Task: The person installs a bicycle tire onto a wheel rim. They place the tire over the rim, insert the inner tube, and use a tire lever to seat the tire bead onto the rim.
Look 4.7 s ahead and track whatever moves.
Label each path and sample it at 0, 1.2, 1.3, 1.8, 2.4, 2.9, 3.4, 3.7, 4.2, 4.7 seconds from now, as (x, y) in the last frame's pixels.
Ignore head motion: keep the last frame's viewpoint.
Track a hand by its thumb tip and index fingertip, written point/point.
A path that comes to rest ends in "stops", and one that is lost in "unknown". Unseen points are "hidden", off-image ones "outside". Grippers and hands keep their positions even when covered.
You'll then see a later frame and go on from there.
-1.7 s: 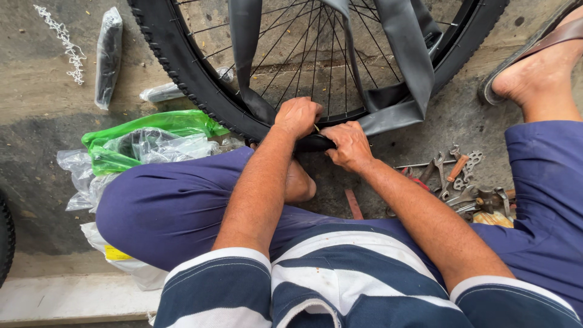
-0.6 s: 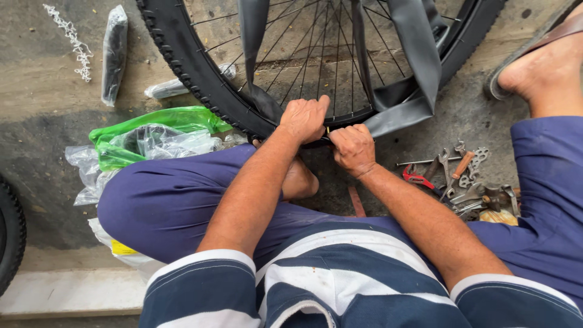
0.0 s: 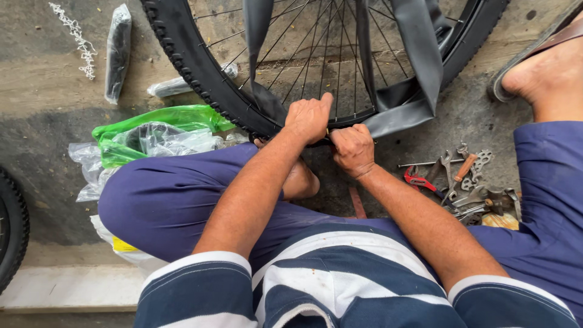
spoked bicycle wheel with black knobby tire: (326, 46) (332, 38) (328, 33) (322, 42) (336, 23) (335, 22) (337, 24) (339, 25) (336, 26) (334, 26)
gray rubber inner tube: (421, 59) (432, 53) (429, 54) (431, 64) (415, 40) (410, 35) stops
left hand: (320, 120)/(324, 104) (329, 119)/(327, 99) (337, 127)/(326, 100) (333, 144)/(323, 109) (306, 145)/(307, 113) (300, 116)/(306, 111) stops
right hand: (333, 138)/(332, 138) (339, 120)/(341, 111) (335, 124)/(340, 111) (393, 153)/(392, 140) (353, 170)/(347, 165) (308, 96)/(307, 90) (307, 106)/(308, 95) (306, 105)/(304, 94) (315, 81)/(319, 76) (314, 82)/(319, 81)

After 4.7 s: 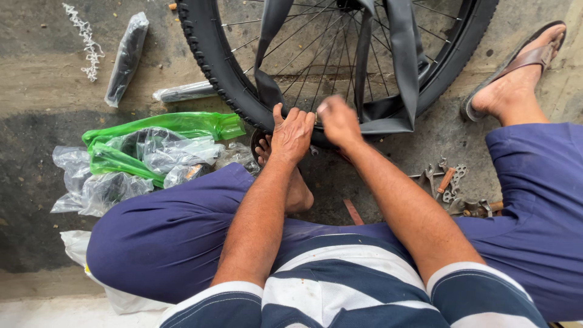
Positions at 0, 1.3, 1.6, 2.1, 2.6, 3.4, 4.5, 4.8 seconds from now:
spoked bicycle wheel with black knobby tire: (339, 47) (351, 28) (353, 27) (351, 32) (348, 35) (323, 56) outside outside
gray rubber inner tube: (404, 59) (406, 40) (407, 41) (405, 44) (406, 48) (401, 69) outside outside
left hand: (304, 122)/(310, 118) (304, 116)/(307, 113) (305, 118)/(308, 116) (302, 120)/(307, 116) (304, 119)/(309, 114) (299, 116)/(306, 107) (309, 115)/(309, 112) (305, 103)/(307, 103)
right hand: (320, 94)/(323, 94) (311, 94)/(306, 88) (308, 104)/(305, 102) (303, 102)/(310, 100) (300, 102)/(308, 100) (391, 65)/(397, 66) (315, 91)/(308, 90) (308, 83)/(305, 82)

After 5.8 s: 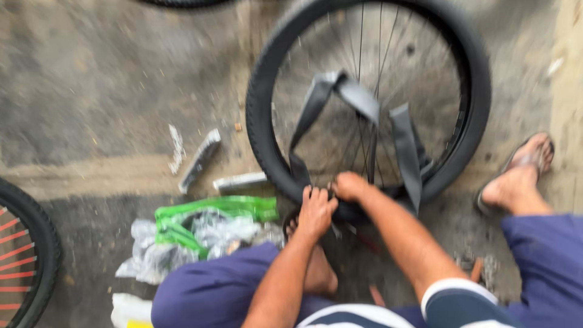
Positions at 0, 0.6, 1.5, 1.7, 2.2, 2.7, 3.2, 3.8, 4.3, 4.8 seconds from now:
spoked bicycle wheel with black knobby tire: (369, 105) (365, 130) (364, 141) (365, 136) (368, 124) (364, 137) (362, 144) (369, 145) (369, 140) (370, 148)
gray rubber inner tube: (363, 100) (405, 149) (401, 167) (402, 172) (411, 169) (380, 146) (369, 128) (372, 141) (364, 132) (415, 227)
left hand: (332, 206)/(334, 203) (327, 209)/(331, 208) (328, 212)/(327, 179) (327, 204)/(337, 189) (337, 204)/(338, 199) (338, 209)/(338, 205) (334, 207)/(334, 211) (335, 233)/(345, 212) (337, 211)/(336, 213) (314, 200)/(310, 202)
right hand: (327, 185)/(337, 185) (326, 188)/(332, 187) (431, 160)/(436, 160) (411, 183)/(423, 182) (363, 136)/(376, 137) (406, 149)/(417, 120) (364, 214)/(367, 206) (383, 220)/(368, 211) (340, 230)/(355, 220) (434, 179)/(429, 171)

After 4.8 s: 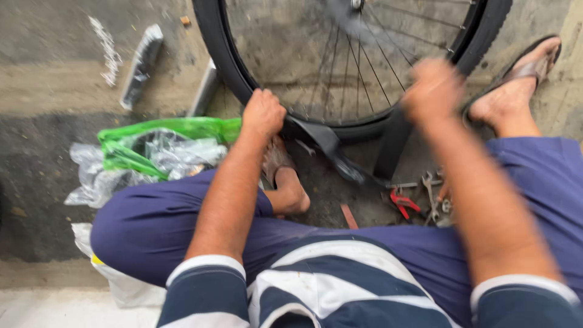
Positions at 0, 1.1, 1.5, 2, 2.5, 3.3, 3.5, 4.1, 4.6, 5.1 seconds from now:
spoked bicycle wheel with black knobby tire: (351, 46) (364, 23) (363, 17) (360, 16) (342, 35) (341, 37) (344, 39) (350, 31) (334, 36) (353, 42)
gray rubber inner tube: (392, 141) (412, 0) (355, 10) outside (264, 96) (272, 73) (271, 54) (262, 44) (232, 66) (256, 56)
left hand: (283, 112)/(279, 115) (308, 125)/(307, 122) (319, 133)/(317, 124) (404, 10)/outside (277, 98)/(263, 67) (229, 55)/(217, 38) (218, 37)/outside (347, 152)/(353, 105) (332, 154)/(336, 135) (324, 139)/(333, 122)
right hand: (420, 84)/(417, 74) (338, 153)/(334, 128) (431, 95)/(432, 92) (386, 142)/(396, 114) (395, 142)/(406, 120) (422, 137)/(418, 112) (433, 119)/(429, 98) (380, 113)/(375, 103) (363, 160)/(358, 142) (365, 144)/(364, 118)

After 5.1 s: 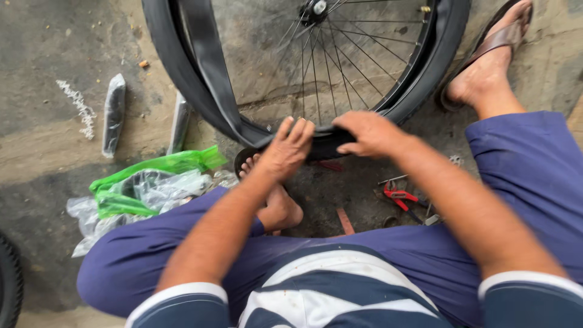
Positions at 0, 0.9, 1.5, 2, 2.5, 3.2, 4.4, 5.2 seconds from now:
spoked bicycle wheel with black knobby tire: (308, 50) (303, 51) (315, 51) (320, 62) (320, 71) (319, 43) (320, 28) (311, 17)
gray rubber inner tube: (219, 82) (247, 100) (233, 103) (250, 113) (241, 125) hidden hidden hidden
left hand: (300, 151)/(306, 132) (340, 143)/(336, 143) (323, 153)/(328, 141) (273, 164)/(294, 123) (288, 159)/(288, 154) (277, 153)/(287, 140) (225, 117)/(232, 101) (301, 160)/(294, 131)
right hand: (341, 148)/(336, 122) (390, 148)/(379, 128) (389, 134)/(383, 120) (328, 146)/(325, 137) (337, 173)/(331, 150) (322, 157)/(306, 133) (366, 150)/(364, 133) (357, 162)/(345, 129)

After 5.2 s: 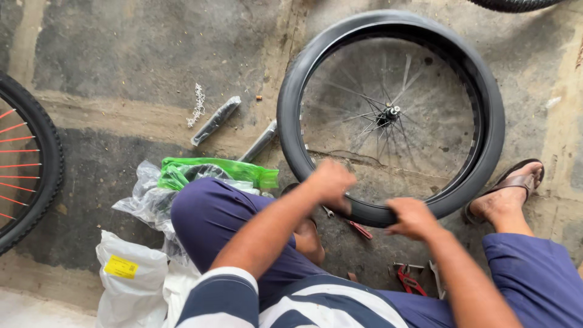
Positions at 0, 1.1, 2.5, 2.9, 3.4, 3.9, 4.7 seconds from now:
spoked bicycle wheel with black knobby tire: (390, 117) (406, 81) (499, 150) (498, 151) (481, 145) (518, 126) (470, 135)
left hand: (344, 210)/(347, 186) (323, 96)/(319, 56) (475, 108)/(455, 59) (477, 120)/(446, 75) (464, 128)/(434, 73) (462, 109)/(451, 18) (486, 101)/(472, 29)
right hand: (385, 234)/(384, 203) (400, 178)/(403, 159) outside outside outside (388, 140)/(380, 122) (323, 189)/(314, 162)

